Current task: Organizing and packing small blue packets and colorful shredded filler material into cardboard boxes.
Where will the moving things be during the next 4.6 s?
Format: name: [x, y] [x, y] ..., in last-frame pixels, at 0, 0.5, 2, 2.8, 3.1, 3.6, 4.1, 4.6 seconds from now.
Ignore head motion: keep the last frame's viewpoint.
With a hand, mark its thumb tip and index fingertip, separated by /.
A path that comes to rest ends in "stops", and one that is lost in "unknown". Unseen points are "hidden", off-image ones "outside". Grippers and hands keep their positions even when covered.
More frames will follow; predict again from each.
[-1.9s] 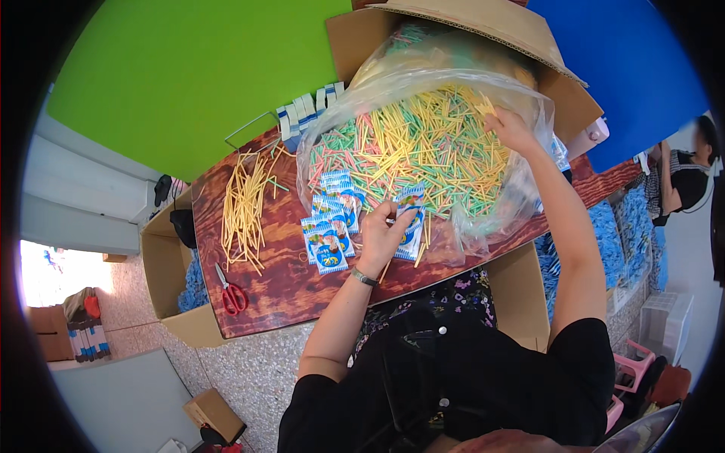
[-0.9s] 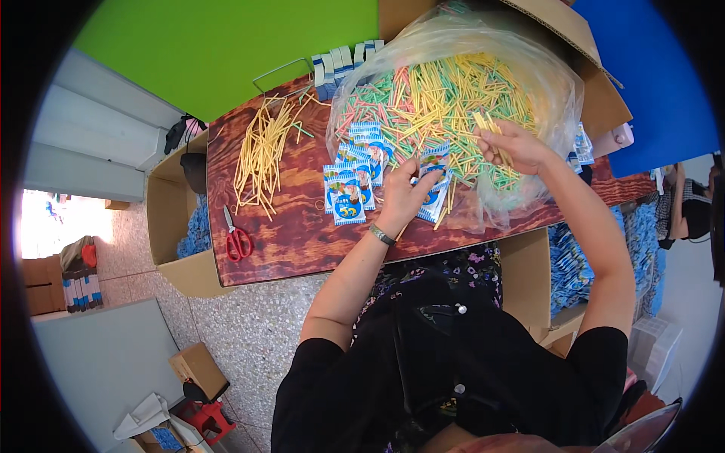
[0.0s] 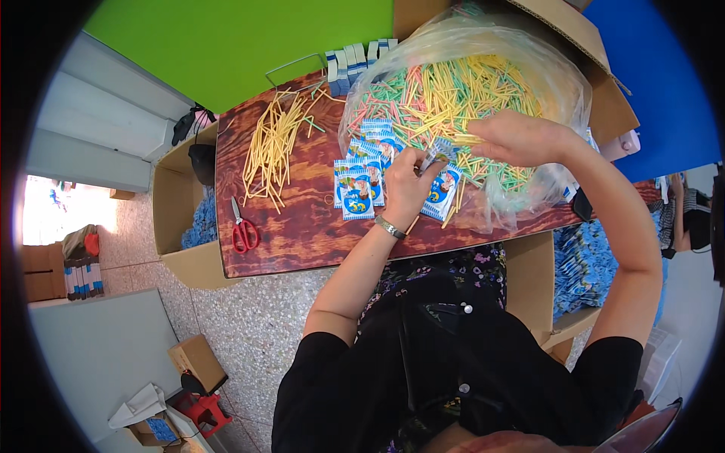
small blue printed packet: [439, 153] [449, 160] [357, 196] stops
small blue printed packet: hidden hidden [437, 179] [459, 164] [461, 164] [456, 163] [455, 165] [447, 152]
bunch of yellow candy straws: hidden hidden hidden hidden hidden [531, 98] [512, 118] [480, 149]
left hand: [441, 164]/[423, 164] [444, 166]/[437, 157] [345, 200]/[342, 201] [457, 176]/[443, 181] [458, 177]/[440, 183] [454, 174]/[444, 178] [454, 172]/[442, 181] [447, 155]/[450, 155]
right hand: [476, 155]/[485, 143] [486, 150]/[487, 146] [446, 171]/[453, 160] [468, 158]/[469, 150] [529, 108]/[529, 104] [529, 105]/[535, 101] [507, 116]/[495, 120] [471, 152]/[460, 143]

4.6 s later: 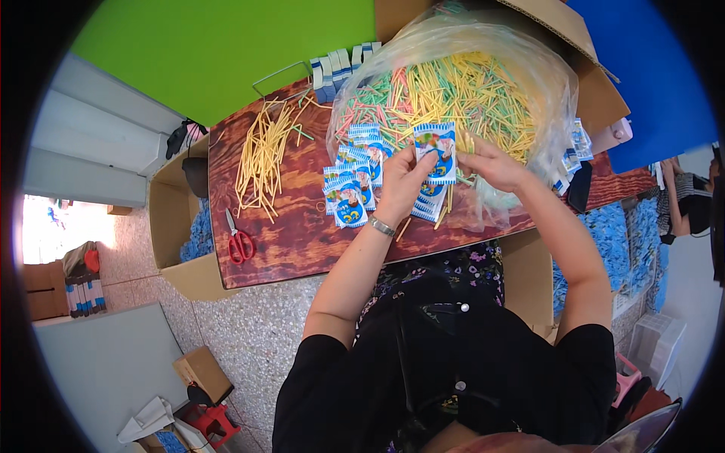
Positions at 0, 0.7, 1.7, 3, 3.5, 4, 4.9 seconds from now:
small blue printed packet: [435, 153] [421, 158] [382, 164] [404, 182] [403, 176] [395, 179] [354, 207]
bunch of yellow candy straws: [469, 147] [471, 136] [434, 134] [433, 158] [430, 162] [402, 162] hidden
left hand: [435, 156]/[439, 155] [423, 170]/[406, 172] [392, 174]/[380, 185] [405, 192]/[399, 193] [406, 186]/[394, 181] [409, 182]/[400, 167] [339, 205]/[328, 187]
right hand: [460, 151]/[448, 143] [466, 146]/[484, 150] [438, 145]/[443, 137] [446, 173]/[447, 168] [437, 176]/[447, 164] [419, 183]/[416, 156] [513, 115]/[518, 108]

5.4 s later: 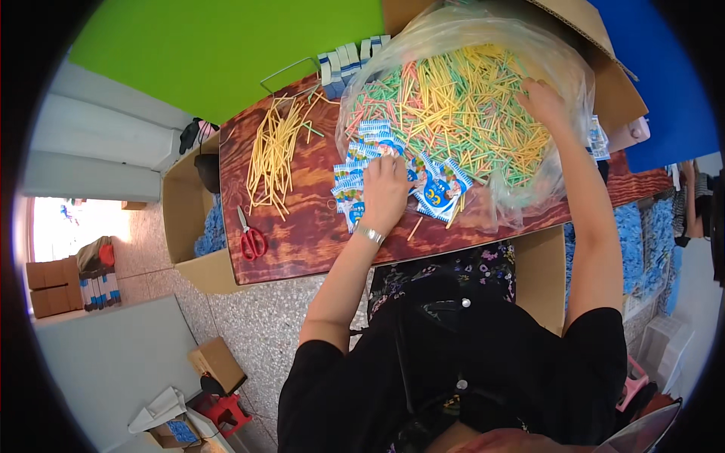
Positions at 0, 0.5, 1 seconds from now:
small blue printed packet: [417, 174] [413, 164] [448, 149]
left hand: [409, 184]/[401, 166] [414, 172]/[401, 165] [439, 171]/[435, 173]
right hand: [519, 98]/[527, 90] [426, 161]/[427, 142] [458, 136]/[453, 127]

